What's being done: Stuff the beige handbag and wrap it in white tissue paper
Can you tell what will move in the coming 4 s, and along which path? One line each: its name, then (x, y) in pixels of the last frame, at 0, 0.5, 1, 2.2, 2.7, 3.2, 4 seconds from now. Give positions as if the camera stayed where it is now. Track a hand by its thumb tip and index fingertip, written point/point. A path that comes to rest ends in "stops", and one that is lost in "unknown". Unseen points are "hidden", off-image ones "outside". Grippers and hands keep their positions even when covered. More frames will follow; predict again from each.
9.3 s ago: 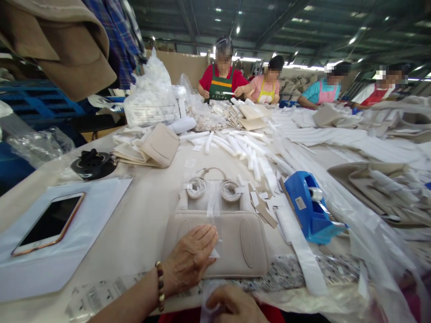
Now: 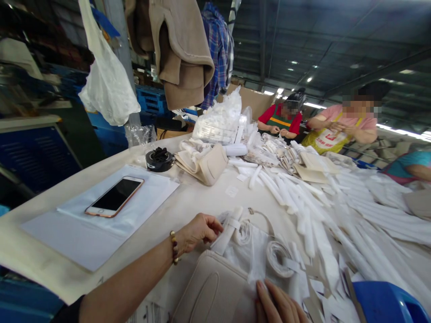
beige handbag with coiled straps: (229, 296) (231, 295) (233, 298) (234, 308) (253, 311) (245, 316) (237, 320)
white tissue paper strip: hidden hidden (256, 273) (256, 273) (263, 276) (241, 271) (239, 274)
left hand: (216, 240)/(221, 234) (219, 247)/(226, 246) (214, 244)/(214, 240) (198, 253)/(203, 252) unknown

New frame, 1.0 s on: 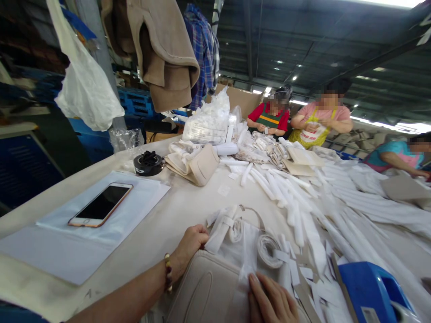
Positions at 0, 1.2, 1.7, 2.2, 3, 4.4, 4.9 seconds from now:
beige handbag with coiled straps: (226, 294) (225, 303) (239, 302) (234, 308) (229, 315) (233, 299) (230, 306)
white tissue paper strip: (248, 267) (247, 267) (252, 268) (233, 266) (231, 270) (237, 269) (244, 273)
left hand: (206, 243)/(206, 240) (190, 254)/(196, 253) unknown
right hand: (255, 293)/(250, 278) (258, 300)/(251, 278) (286, 314)/(281, 287) outside/(302, 304) (281, 314)/(292, 295) (255, 277)/(241, 267) (253, 318)/(239, 310)

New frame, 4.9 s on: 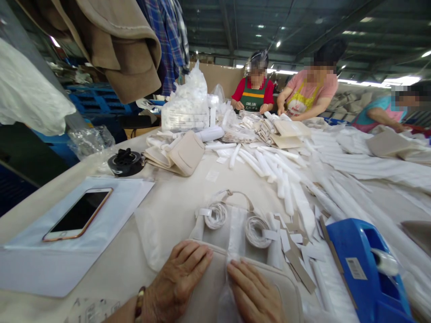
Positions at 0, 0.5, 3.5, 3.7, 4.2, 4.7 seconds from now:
beige handbag with coiled straps: (221, 285) (224, 279) (231, 298) stops
white tissue paper strip: (232, 253) (233, 251) outside (228, 303) (231, 265) (232, 263)
left hand: (192, 273)/(214, 257) (196, 270)/(213, 256) (226, 321)/(234, 282) (219, 310)/(234, 282) (216, 311)/(228, 294) outside/(232, 312)
right hand: (241, 293)/(230, 288) (232, 294)/(222, 280) outside outside (233, 279)/(232, 296) (235, 276)/(231, 295)

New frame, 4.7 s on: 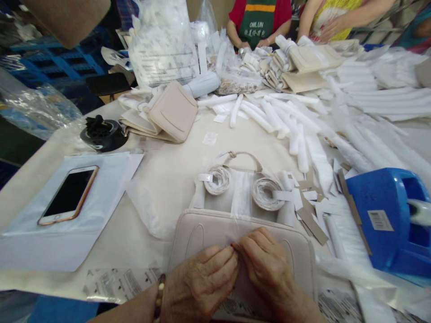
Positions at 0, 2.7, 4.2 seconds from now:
piece of clear tape: hidden (253, 262) (241, 231)
right hand: (242, 243)/(240, 259) (285, 303)/outside (247, 205)/(239, 203)

